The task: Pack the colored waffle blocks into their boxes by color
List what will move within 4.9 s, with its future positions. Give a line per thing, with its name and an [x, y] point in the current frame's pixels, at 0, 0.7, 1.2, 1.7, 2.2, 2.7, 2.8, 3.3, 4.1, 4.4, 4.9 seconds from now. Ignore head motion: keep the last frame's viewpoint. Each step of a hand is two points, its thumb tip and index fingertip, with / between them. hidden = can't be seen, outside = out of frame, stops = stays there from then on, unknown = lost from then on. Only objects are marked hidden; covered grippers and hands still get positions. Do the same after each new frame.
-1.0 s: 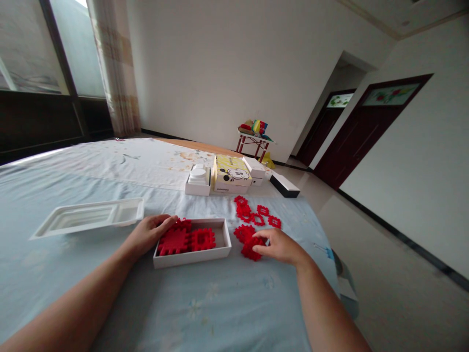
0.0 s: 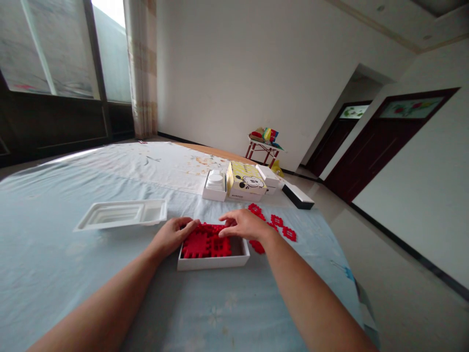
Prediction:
red waffle block: [275, 229] [275, 229] [273, 228] [274, 221] [237, 229] [230, 230] [230, 230] [224, 229] stops
left hand: [200, 223]/[193, 236] [200, 224]/[196, 234] [202, 222]/[197, 232] [203, 223]/[196, 233] [201, 223]/[196, 234] [200, 223]/[195, 235] [199, 223]/[195, 234] [201, 223]/[195, 235] [204, 217]/[202, 223] [213, 235]/[200, 209] [213, 240]/[198, 208]
right hand: [219, 237]/[218, 222] [225, 230]/[223, 224] [277, 233]/[268, 224] [276, 222]/[269, 217] [239, 224]/[230, 220] [234, 233]/[227, 229] [233, 233]/[227, 229] [228, 235]/[221, 233] [234, 235]/[235, 237] [233, 231]/[234, 234] [228, 233]/[230, 235]

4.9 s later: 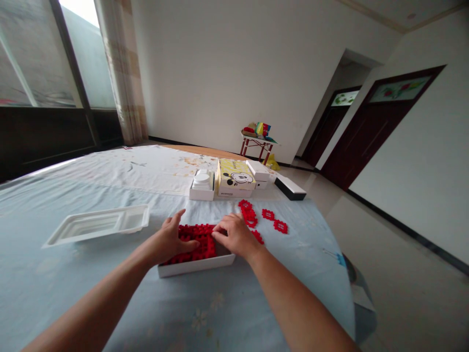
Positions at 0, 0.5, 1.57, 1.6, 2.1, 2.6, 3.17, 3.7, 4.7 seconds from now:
red waffle block with window: hidden hidden [231, 220] [229, 223] [222, 238] [215, 246] stops
stack of red waffle blocks: [256, 238] [256, 238] [256, 238] [256, 238] [256, 238] [255, 234] [254, 231] [279, 220] [269, 217]
left hand: [198, 242]/[183, 211] [185, 219]/[181, 218] [179, 219]/[179, 228] stops
right hand: [213, 233]/[216, 235] [233, 220]/[232, 220] [237, 220]/[234, 215] [234, 222]/[232, 215] [220, 239]/[221, 232] [230, 227]/[228, 234] [250, 246]/[251, 228] [280, 231]/[275, 216] [266, 222]/[266, 214]

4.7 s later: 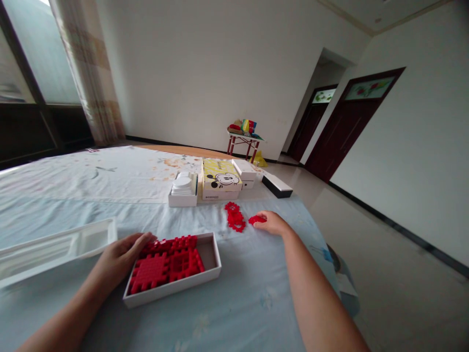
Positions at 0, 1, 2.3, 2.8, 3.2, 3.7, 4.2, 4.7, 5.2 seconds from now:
stack of red waffle blocks: [257, 220] [262, 217] [245, 215] [206, 246] [207, 255] [205, 256] [208, 259] stops
right hand: [255, 225]/[254, 217] [266, 210]/[263, 215] [244, 219]/[243, 214] [205, 253]/[202, 237] [198, 265]/[203, 246] [203, 269]/[201, 248] [203, 251]/[202, 241] [206, 247]/[195, 242] [205, 250]/[195, 244]

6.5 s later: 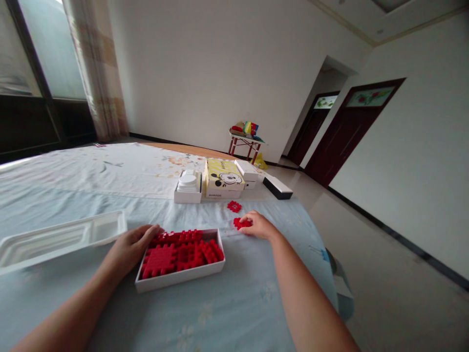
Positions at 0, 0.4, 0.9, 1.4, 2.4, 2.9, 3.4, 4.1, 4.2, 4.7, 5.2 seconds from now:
bunch of red waffle blocks: [243, 224] [244, 227] [244, 228] [240, 225] [239, 235] [246, 229] [241, 220] [214, 234] [214, 237] [212, 239] [213, 244]
right hand: [242, 232]/[240, 225] [242, 234]/[243, 217] [242, 229]/[242, 220] [237, 230]/[241, 217] [240, 244]/[239, 230] [248, 228]/[247, 233] [242, 222]/[238, 210] [214, 237]/[211, 221] [214, 238]/[211, 224] [206, 244]/[210, 222] [208, 246]/[210, 242]

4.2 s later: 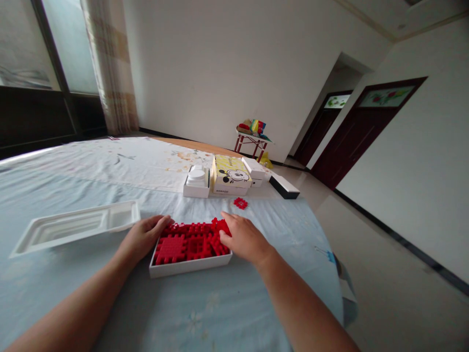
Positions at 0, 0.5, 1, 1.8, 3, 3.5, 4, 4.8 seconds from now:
bunch of red waffle blocks: [222, 230] [221, 232] [222, 237] [223, 243] stops
red waffle block: [240, 203] [240, 203] [240, 203] [238, 201] [244, 215] [231, 224] [224, 231] [223, 229]
right hand: [222, 231]/[219, 218] [215, 236]/[218, 216] [217, 239]/[219, 235] [236, 208]/[236, 206] [248, 211]/[246, 217] [233, 218]/[235, 226] [224, 228]/[228, 236] [221, 232]/[220, 228]

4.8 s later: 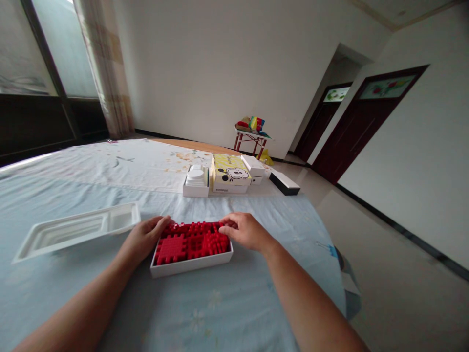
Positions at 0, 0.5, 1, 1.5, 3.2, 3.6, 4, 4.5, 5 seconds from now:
white plastic insert tray: [82, 230] [82, 230] [82, 230] [82, 230] hidden [171, 212] [206, 223] [197, 239] [193, 242]
right hand: [221, 231]/[219, 227] [223, 227]/[220, 233] [222, 227]/[225, 230] [232, 215]/[229, 219] [242, 223]/[238, 229] [243, 220]/[234, 214] [240, 222]/[237, 211] [230, 235]/[225, 227] [226, 240]/[224, 230]

